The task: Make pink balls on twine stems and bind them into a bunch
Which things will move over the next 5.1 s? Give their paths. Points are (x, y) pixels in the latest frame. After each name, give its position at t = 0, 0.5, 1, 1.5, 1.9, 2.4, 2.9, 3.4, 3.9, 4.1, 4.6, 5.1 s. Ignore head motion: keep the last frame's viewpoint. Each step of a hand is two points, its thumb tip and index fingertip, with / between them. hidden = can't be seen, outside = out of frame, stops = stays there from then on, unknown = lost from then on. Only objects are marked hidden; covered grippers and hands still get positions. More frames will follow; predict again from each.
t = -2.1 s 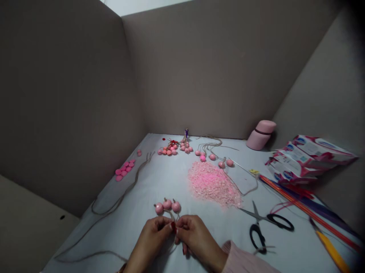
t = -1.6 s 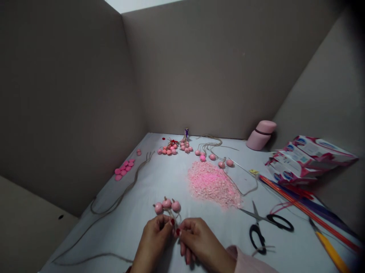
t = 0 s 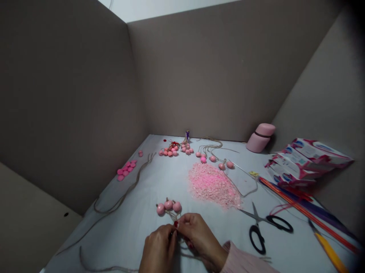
left hand: (177, 230)/(182, 238) (167, 238)/(169, 239) (148, 229)/(144, 242) (179, 220)/(182, 226) (180, 221)/(182, 228) (175, 221)/(175, 231) (175, 225)/(178, 230) (175, 227)/(180, 233) (171, 225)/(178, 221) (172, 223)/(177, 226) (172, 218)/(174, 222) (174, 218)/(176, 223)
right hand: (174, 221)/(178, 228) (176, 219)/(179, 225) (177, 221)/(178, 225) (176, 220)/(179, 226) (177, 223)/(177, 226) (191, 227)/(194, 231) (181, 207)/(173, 214) (180, 175)/(168, 173) (171, 210)/(163, 214) (175, 207)/(168, 203) (184, 212)/(177, 215) (176, 217)/(176, 222)

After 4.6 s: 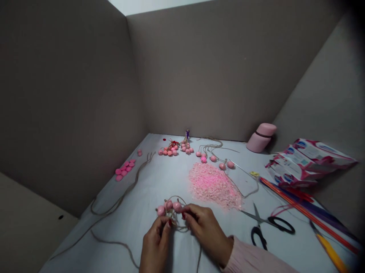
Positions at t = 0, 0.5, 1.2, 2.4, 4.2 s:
left hand: (172, 221)/(175, 224) (174, 221)/(176, 225) (174, 220)/(175, 228) (176, 219)/(177, 225) (179, 216)/(181, 231)
right hand: (185, 214)/(177, 217) (177, 220)/(177, 225) (197, 243)/(205, 268) (182, 256)/(181, 234) (176, 235)/(177, 237)

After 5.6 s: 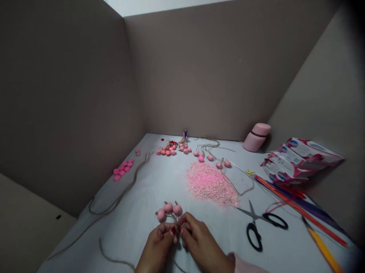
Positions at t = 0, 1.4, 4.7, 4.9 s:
single pink ball on a twine stem: (219, 165) (219, 165) (180, 200) (177, 203)
right hand: (180, 228)/(178, 231) (174, 229)/(177, 235) (182, 221)/(181, 231) (180, 242)/(180, 252)

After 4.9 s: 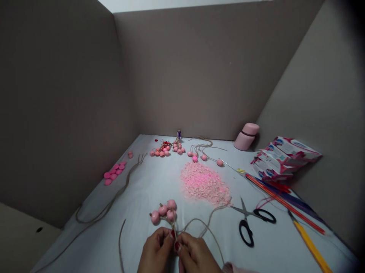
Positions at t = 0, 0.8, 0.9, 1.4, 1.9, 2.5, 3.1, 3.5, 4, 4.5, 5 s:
single pink ball on a twine stem: (172, 205) (185, 217) (184, 217) (183, 216) (182, 216) (182, 218) (183, 218) (183, 217) (183, 217) (179, 225) (182, 222)
left hand: (177, 230)/(174, 242) (178, 229)/(172, 243) (178, 228)/(172, 244) (180, 232)/(175, 247) (177, 232)/(174, 245) (178, 232)/(170, 249) (178, 233)/(172, 250) (178, 236)/(174, 251) (180, 235)/(176, 247) (180, 235)/(175, 250) (181, 235)/(178, 247)
right hand: (175, 246)/(175, 257) (175, 258)/(173, 265) (175, 259)/(171, 264) (177, 258)/(170, 261) (186, 236)/(179, 239) (214, 222)/(212, 229) (183, 260)/(180, 266) (187, 252)/(187, 263) (185, 251)/(180, 234) (184, 254)/(179, 238) (184, 248)/(182, 250)

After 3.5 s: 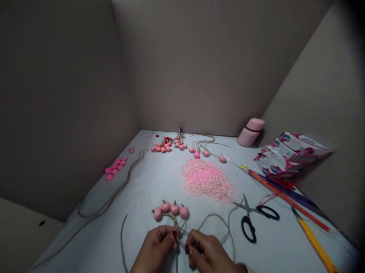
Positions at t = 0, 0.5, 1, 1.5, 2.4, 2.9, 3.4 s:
single pink ball on a twine stem: (184, 213) (184, 213) (180, 221) (184, 217) (184, 217) (183, 216) (184, 220)
left hand: (180, 232)/(175, 246) (182, 230)/(178, 242) (182, 231)/(177, 245) (183, 231)/(179, 242) (183, 228)/(180, 239) (181, 228)/(176, 231) (181, 233)/(176, 243)
right hand: (189, 247)/(189, 258) (187, 246)/(181, 230) (186, 249)/(181, 234) (186, 243)/(183, 245) (184, 241)/(182, 246) (192, 251)/(194, 261) (246, 271)/(233, 265)

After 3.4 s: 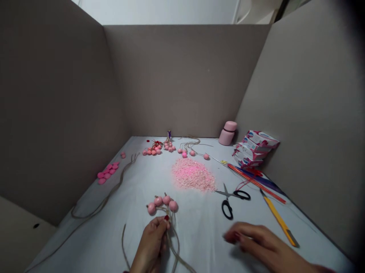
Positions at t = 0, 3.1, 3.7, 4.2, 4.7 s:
left hand: (171, 216)/(167, 226) (160, 221)/(163, 215) (169, 222)/(169, 233) (172, 217)/(166, 232) (173, 221)/(169, 230)
right hand: (218, 230)/(211, 232) (164, 219)/(170, 225) (175, 223)/(175, 230) (174, 243)/(180, 254) (165, 222)/(172, 230)

